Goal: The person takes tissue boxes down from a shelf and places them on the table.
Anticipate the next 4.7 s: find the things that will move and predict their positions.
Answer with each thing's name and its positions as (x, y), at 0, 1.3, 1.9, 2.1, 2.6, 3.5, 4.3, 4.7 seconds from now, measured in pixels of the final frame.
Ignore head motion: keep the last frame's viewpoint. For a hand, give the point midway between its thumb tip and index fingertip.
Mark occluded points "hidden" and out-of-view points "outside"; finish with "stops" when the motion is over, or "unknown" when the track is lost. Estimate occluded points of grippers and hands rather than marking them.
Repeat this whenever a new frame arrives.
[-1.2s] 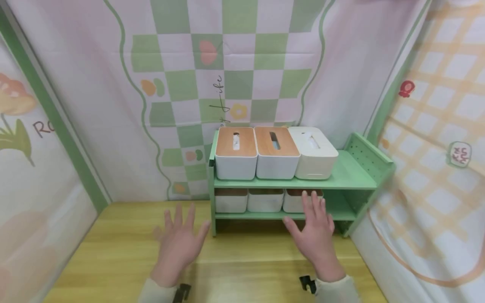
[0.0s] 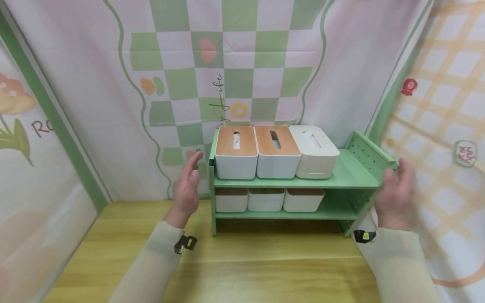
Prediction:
green two-tier shelf: (293, 183) (293, 184) (293, 183) (292, 184) (290, 184) (290, 184) (279, 184) (274, 185)
cream-white tissue box: (314, 152) (314, 152) (314, 152) (314, 152) (313, 152) (313, 152) (303, 152) (297, 152)
left hand: (209, 162) (222, 152) (222, 151) (222, 151) (220, 151) (220, 151) (208, 151) (203, 152)

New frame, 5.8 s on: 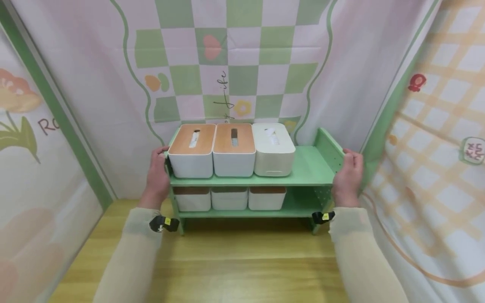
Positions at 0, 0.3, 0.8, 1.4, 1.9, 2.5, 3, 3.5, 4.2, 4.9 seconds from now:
green two-tier shelf: (251, 182) (246, 181) (241, 181) (235, 181) (228, 180) (228, 180) (227, 180) (223, 180) stops
cream-white tissue box: (274, 150) (269, 149) (264, 149) (257, 149) (250, 148) (250, 149) (249, 148) (246, 148) stops
left hand: (176, 150) (171, 150) (165, 150) (157, 150) (150, 150) (150, 150) (149, 149) (145, 149) stops
right hand: (357, 151) (352, 150) (346, 149) (338, 149) (330, 148) (330, 149) (329, 149) (325, 149) stops

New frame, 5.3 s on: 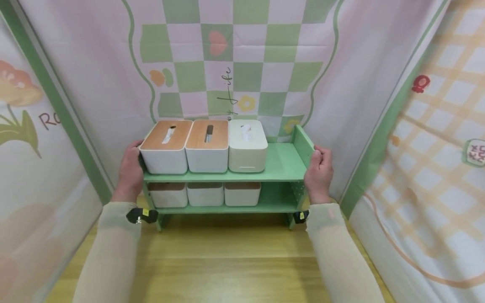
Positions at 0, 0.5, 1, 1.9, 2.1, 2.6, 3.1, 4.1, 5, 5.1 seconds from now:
cream-white tissue box: (247, 146) (247, 146) (247, 146) (247, 146) (247, 146) (250, 148) (253, 150) (256, 154) (255, 157) (255, 158)
right hand: (327, 148) (326, 147) (307, 142) (250, 146) (251, 148) (254, 151) (260, 155) (263, 158) (258, 162) (259, 163)

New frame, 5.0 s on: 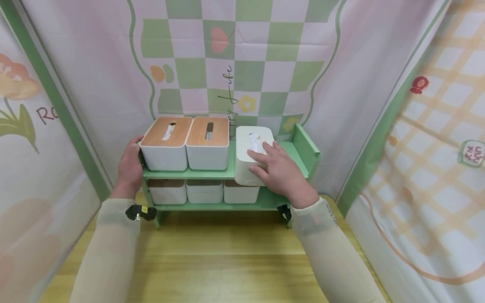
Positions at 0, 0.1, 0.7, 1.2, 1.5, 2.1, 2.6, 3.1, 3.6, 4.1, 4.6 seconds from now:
cream-white tissue box: (255, 156) (255, 157) (255, 158) (256, 159) (256, 159) (257, 159) (257, 160) (258, 162) (258, 163) (259, 165) (261, 167)
right hand: (259, 160) (259, 161) (261, 163) (288, 153) (293, 159) (288, 158) (287, 161) (287, 162) (286, 161) (285, 163) (288, 164)

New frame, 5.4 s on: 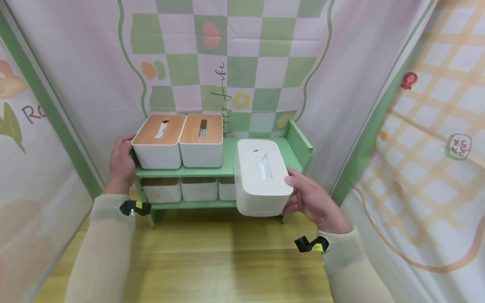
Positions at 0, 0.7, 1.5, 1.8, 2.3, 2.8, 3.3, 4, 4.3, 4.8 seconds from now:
cream-white tissue box: (262, 178) (268, 188) (266, 198) (265, 202) (264, 209) (267, 213) (270, 221) (274, 232) (277, 236) (284, 245)
right hand: (292, 173) (299, 187) (296, 195) (294, 198) (294, 204) (296, 208) (298, 218) (302, 228) (304, 232) (311, 241)

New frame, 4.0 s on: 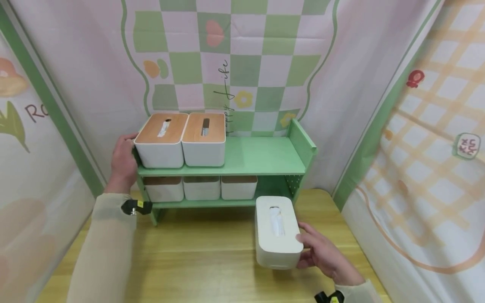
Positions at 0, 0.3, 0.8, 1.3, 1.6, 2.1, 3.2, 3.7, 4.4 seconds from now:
cream-white tissue box: (277, 232) (280, 236) (287, 245) (288, 248) (289, 249) (292, 250) (291, 249) (292, 249) (308, 247)
right hand: (305, 228) (308, 232) (314, 242) (315, 245) (317, 248) (319, 251) (298, 250) (292, 260) (311, 257)

